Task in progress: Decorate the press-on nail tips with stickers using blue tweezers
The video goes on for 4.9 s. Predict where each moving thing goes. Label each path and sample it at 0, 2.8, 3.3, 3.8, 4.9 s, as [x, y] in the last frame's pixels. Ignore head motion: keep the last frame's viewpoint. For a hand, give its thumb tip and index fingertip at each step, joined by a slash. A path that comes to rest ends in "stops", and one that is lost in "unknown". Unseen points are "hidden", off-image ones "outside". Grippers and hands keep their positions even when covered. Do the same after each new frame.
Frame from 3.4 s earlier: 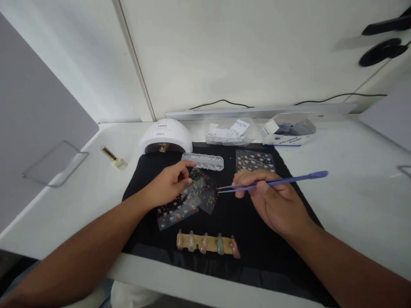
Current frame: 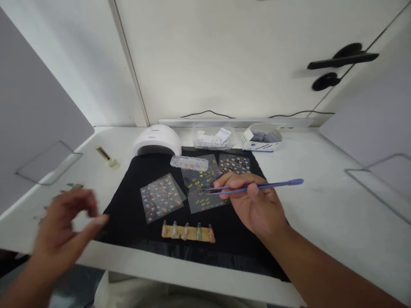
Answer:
blue tweezers: [256, 187] hidden [214, 196] [215, 196] [226, 182]
sticker sheet with yellow designs: [204, 184] [195, 187] [193, 188] [192, 187] [189, 180]
left hand: [121, 209]/[112, 186] [185, 201]/[185, 195] [184, 203]/[185, 197] [185, 203]/[184, 197] [183, 195]/[182, 188]

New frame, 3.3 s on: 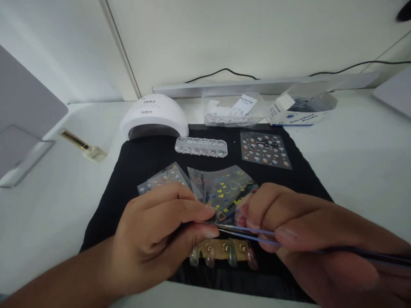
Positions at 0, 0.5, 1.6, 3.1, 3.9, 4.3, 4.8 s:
blue tweezers: [315, 246] [314, 246] [343, 209] [284, 248] [273, 225] stops
sticker sheet with yellow designs: [222, 193] [221, 193] [212, 179] [184, 179] stops
left hand: [214, 228]/[215, 218] [216, 228]/[214, 218] [206, 206]/[203, 194] [207, 259]/[206, 247] [200, 266]/[201, 240] [200, 263]/[204, 237] [200, 265]/[205, 243]

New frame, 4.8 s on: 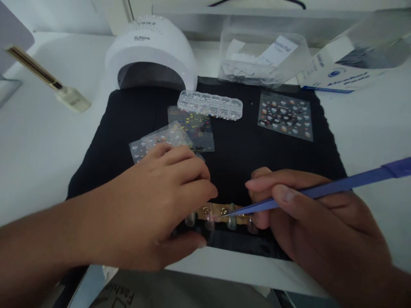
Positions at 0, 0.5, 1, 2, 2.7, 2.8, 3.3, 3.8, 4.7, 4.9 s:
blue tweezers: [320, 191] [325, 192] [326, 192] [324, 193] [322, 193] [323, 192] [324, 191] [365, 172] [395, 149] [386, 148]
left hand: [201, 226]/[208, 206] [195, 227]/[189, 236] [196, 231]/[190, 237] [200, 230]/[196, 227] [213, 230]/[217, 210] [214, 226]/[213, 214] [214, 222]/[212, 212] [208, 223]/[218, 226] [209, 214]/[215, 229] [210, 212]/[213, 230]
right hand: [255, 183]/[255, 185] [253, 180]/[253, 186] [258, 189]/[256, 188] [257, 190]/[252, 188] [258, 190]/[252, 188] [260, 190]/[251, 190] [256, 190]/[252, 200] [316, 143]/[328, 166] [339, 125]/[353, 145] [331, 121]/[350, 147]

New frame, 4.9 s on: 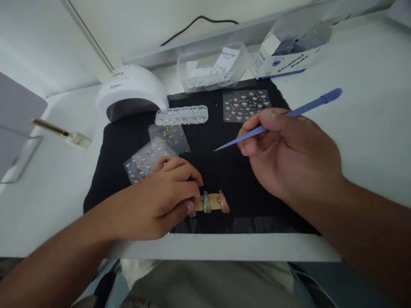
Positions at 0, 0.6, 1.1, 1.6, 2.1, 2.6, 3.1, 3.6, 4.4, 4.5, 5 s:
blue tweezers: [279, 121] [276, 121] [274, 119] [271, 119] [270, 120] [272, 117] [330, 111] [279, 122] stops
left hand: [188, 200]/[193, 214] [188, 200]/[191, 213] [190, 199]/[192, 214] [190, 200]/[189, 214] [186, 200]/[187, 215] [177, 197]/[190, 205] [191, 224]/[181, 204] [186, 213]/[185, 198] [187, 203]/[201, 199] [187, 202]/[200, 199] [186, 200]/[197, 201]
right hand: [252, 110]/[252, 127] [248, 113]/[250, 125] [249, 107]/[251, 124] [247, 108]/[250, 122] [248, 111]/[251, 122] [250, 104]/[255, 121] [260, 107]/[257, 126] [244, 124]/[234, 141] [239, 122]/[239, 141] [242, 121]/[241, 140] [244, 121]/[243, 139]

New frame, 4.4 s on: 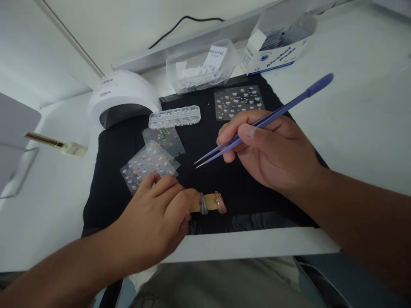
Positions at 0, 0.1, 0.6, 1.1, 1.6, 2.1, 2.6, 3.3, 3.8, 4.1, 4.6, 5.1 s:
blue tweezers: [265, 121] [265, 121] [264, 122] [263, 123] [264, 123] [262, 129] hidden hidden [214, 216] [213, 213] [216, 215] [213, 220]
pink nail tip on gold stand: [188, 214] [188, 214] [188, 210] [189, 207] [187, 203] [158, 206] [149, 186] [154, 168] [150, 171] [149, 171] [154, 172] [157, 167]
left hand: [184, 205]/[198, 200] [185, 204]/[197, 200] [184, 202]/[194, 203] [186, 200]/[196, 202] [183, 196]/[192, 196] [169, 197]/[160, 190] [164, 183]/[147, 174] [150, 180]/[146, 171] [148, 183]/[144, 166] [146, 185]/[146, 162] [150, 187]/[148, 162] [158, 185]/[151, 157]
right hand: [225, 122]/[228, 141] [228, 120]/[230, 139] [229, 121]/[230, 139] [229, 120]/[229, 140] [229, 121]/[227, 142] [252, 129]/[228, 145] unknown

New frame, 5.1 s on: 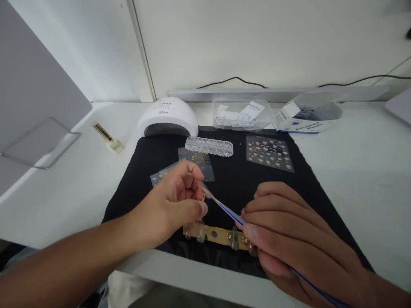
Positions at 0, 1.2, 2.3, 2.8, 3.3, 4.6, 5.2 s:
blue tweezers: [283, 260] [340, 226] [265, 217] [265, 221] [266, 218] hidden [251, 194]
pink nail tip on gold stand: [207, 192] [212, 188] [206, 227] [205, 226] [208, 228] [211, 226] [202, 198]
left hand: [206, 209]/[201, 182] [215, 203]/[211, 200] [216, 218]/[205, 217] [217, 219]/[206, 213] [217, 222]/[207, 212] [224, 230]/[208, 216] [211, 195]/[199, 191]
right hand: [257, 249]/[241, 237] [319, 226]/[288, 201] [282, 239]/[239, 222] [276, 233]/[243, 225] [277, 231]/[243, 225] unknown

